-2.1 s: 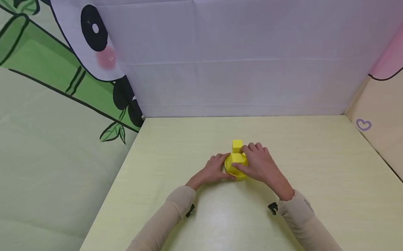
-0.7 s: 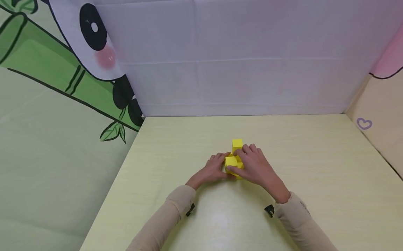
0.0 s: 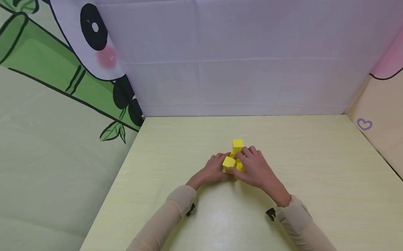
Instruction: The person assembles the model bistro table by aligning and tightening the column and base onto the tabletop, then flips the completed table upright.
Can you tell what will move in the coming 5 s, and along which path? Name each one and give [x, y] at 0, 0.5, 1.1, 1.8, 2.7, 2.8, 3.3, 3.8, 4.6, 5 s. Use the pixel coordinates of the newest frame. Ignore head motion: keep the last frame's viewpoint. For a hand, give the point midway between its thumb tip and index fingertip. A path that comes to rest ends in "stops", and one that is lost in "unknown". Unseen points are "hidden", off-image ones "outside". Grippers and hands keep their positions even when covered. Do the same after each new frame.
yellow block-shaped table leg: [230, 164] [228, 163] [228, 160] [229, 158] [233, 157] [234, 157] [235, 157] [235, 161] [234, 164] [233, 166]
right hand: [227, 165] [221, 162] [221, 159] [226, 160] [227, 156] [228, 157] [231, 158] [230, 161] [231, 166] [229, 165]

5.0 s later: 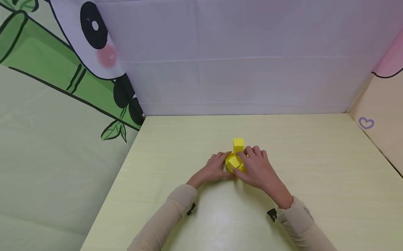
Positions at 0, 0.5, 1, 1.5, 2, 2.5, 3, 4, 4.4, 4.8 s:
yellow round toy tabletop: [238, 167] [239, 166] [239, 167] [237, 167] [236, 167] [239, 167] [241, 168] [242, 167] [245, 159] [252, 158]
yellow block-shaped table leg: [235, 163] [233, 164] [230, 162] [229, 161] [228, 162] [229, 161] [230, 162] [231, 159] [234, 145] [237, 143]
right hand: [231, 163] [229, 164] [227, 165] [222, 162] [220, 162] [221, 161] [258, 151] [245, 171] [249, 164] [260, 154]

